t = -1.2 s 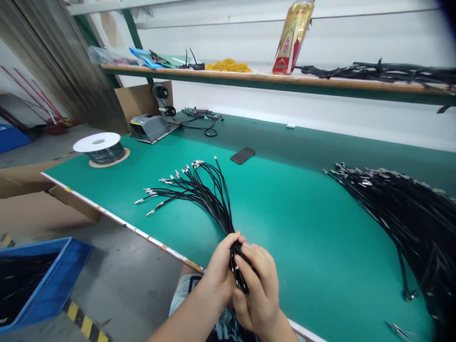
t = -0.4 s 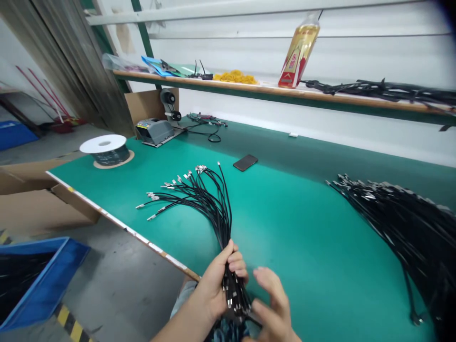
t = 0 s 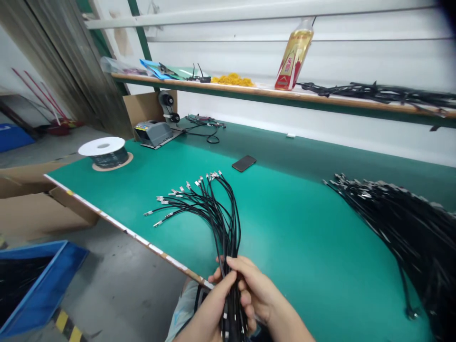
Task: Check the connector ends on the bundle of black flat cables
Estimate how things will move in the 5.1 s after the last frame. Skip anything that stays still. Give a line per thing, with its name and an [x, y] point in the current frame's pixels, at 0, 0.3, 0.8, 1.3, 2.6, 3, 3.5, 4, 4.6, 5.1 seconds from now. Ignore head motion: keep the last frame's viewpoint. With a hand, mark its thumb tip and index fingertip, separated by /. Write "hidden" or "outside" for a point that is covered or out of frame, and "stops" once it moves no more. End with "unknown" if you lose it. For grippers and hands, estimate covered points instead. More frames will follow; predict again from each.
bundle of black flat cables: [224, 233] [223, 232] [228, 225] [233, 220] [229, 219] stops
left hand: [239, 268]/[244, 287] [230, 264]/[245, 290] [245, 242]/[245, 240] [249, 234]/[251, 244] [245, 242]/[251, 252] stops

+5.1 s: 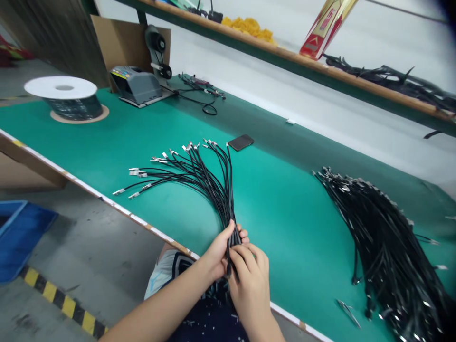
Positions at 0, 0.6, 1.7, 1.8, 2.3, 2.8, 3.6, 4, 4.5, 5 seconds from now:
bundle of black flat cables: [219, 198] [219, 196] [221, 196] [219, 195] [218, 197] [218, 196] [216, 196] [212, 193] stops
right hand: [233, 259]/[226, 250] [238, 283]/[232, 272] [245, 265]/[239, 254] [240, 271]/[233, 259] [236, 245]/[232, 246] [239, 256]/[231, 240] [233, 257]/[229, 256] [235, 257]/[231, 257] [233, 260]/[230, 259] [237, 260]/[232, 258]

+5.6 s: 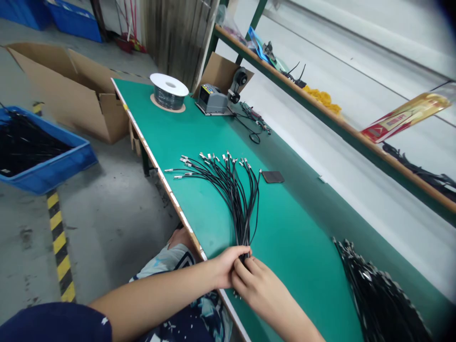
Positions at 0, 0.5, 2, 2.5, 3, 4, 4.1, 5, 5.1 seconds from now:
bundle of black flat cables: [239, 207] [241, 205] [253, 231] [288, 263] [294, 238] [290, 228] [288, 226] [290, 233] [288, 233]
small metal clippers: hidden hidden hidden hidden hidden outside [334, 333] [300, 279] [299, 281]
single black flat cable: hidden hidden hidden hidden hidden [319, 231] [316, 228] [312, 228] [310, 229]
left hand: [249, 247]/[254, 253] [250, 242]/[255, 251] [262, 272]/[241, 289] unknown
right hand: [237, 276]/[235, 274] [249, 276]/[238, 265] [272, 266]/[249, 252] [324, 200]/[310, 194] [324, 221]/[317, 216] outside [345, 338]/[325, 328] [311, 275]/[299, 279] [302, 275]/[291, 276]

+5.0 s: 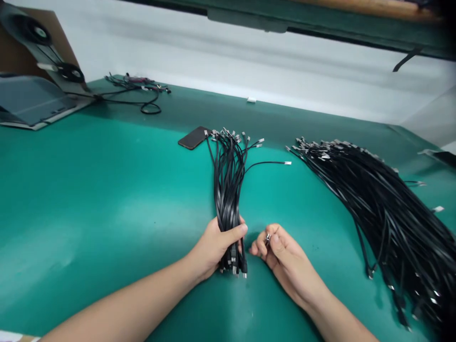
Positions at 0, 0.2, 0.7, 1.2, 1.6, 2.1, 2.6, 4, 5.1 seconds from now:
bundle of black flat cables: [229, 198] [228, 198] [233, 205] stops
small metal clippers: [269, 238] [269, 241] [281, 252] [280, 237] [272, 241] [274, 232] [267, 241] [261, 244] [265, 240]
single black flat cable: [246, 171] [245, 173] [249, 189] [248, 194] [255, 191] [249, 192] [271, 189] [264, 190] [264, 187]
left hand: [251, 225]/[242, 224] [251, 226]/[242, 222] [262, 248]/[252, 236] [261, 245]/[252, 241] [258, 245]/[252, 240] [260, 244]/[252, 239] [258, 247]/[247, 243] [257, 248]/[246, 245] [262, 247]/[249, 242]
right hand: [272, 230]/[267, 241] [262, 241]/[258, 245] [258, 242]/[258, 246] [270, 237]/[263, 229] [275, 240]/[256, 224] [275, 234]/[267, 231] [268, 242]/[263, 246] [263, 245]/[258, 247] [264, 241]/[261, 245]

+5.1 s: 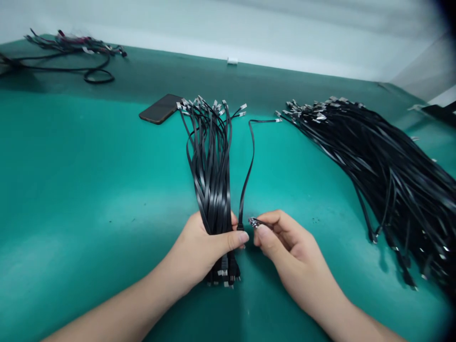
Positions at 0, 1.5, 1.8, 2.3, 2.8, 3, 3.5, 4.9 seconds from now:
small metal clippers: [257, 223] [285, 210] [249, 253] [253, 230] [263, 215] [262, 223] [257, 228] [255, 226]
single black flat cable: [252, 157] [234, 152] stops
left hand: [254, 234]/[237, 229] [241, 225]/[241, 225] [250, 230]/[239, 217] [256, 243]/[236, 233] [251, 236]/[233, 230] [249, 235]/[232, 230] [248, 235]/[233, 231] [253, 239]/[235, 230]
right hand: [257, 225]/[253, 230] [285, 212]/[276, 213] [250, 246]/[243, 254] [254, 231]/[246, 233] [263, 218]/[258, 219] [260, 224]/[257, 232] [254, 229]/[251, 242] [255, 228]/[252, 240]

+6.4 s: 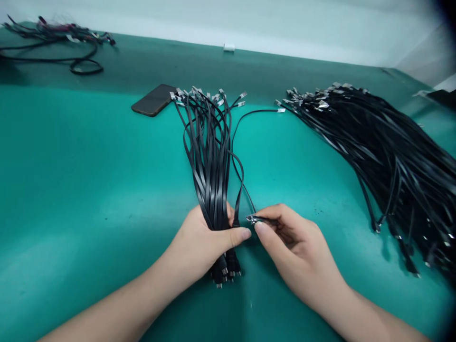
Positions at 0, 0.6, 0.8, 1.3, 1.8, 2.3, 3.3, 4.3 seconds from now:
small metal clippers: [258, 220] [252, 222] [252, 224] [253, 220] [271, 203] [269, 208] [272, 196] hidden
single black flat cable: [239, 161] [238, 161] [238, 162] [239, 162] [243, 160] [231, 172] [231, 172] hidden
left hand: [251, 229]/[231, 224] [251, 231]/[231, 225] [251, 231]/[231, 225] [253, 231]/[232, 226] [252, 225]/[235, 222] [219, 218]/[216, 223] [219, 230]/[214, 222] unknown
right hand: [257, 221]/[253, 227] [251, 224]/[244, 228] [252, 225]/[245, 231] [257, 220]/[251, 227] [273, 204]/[265, 205] [267, 207]/[258, 209] [280, 191]/[256, 205] unknown

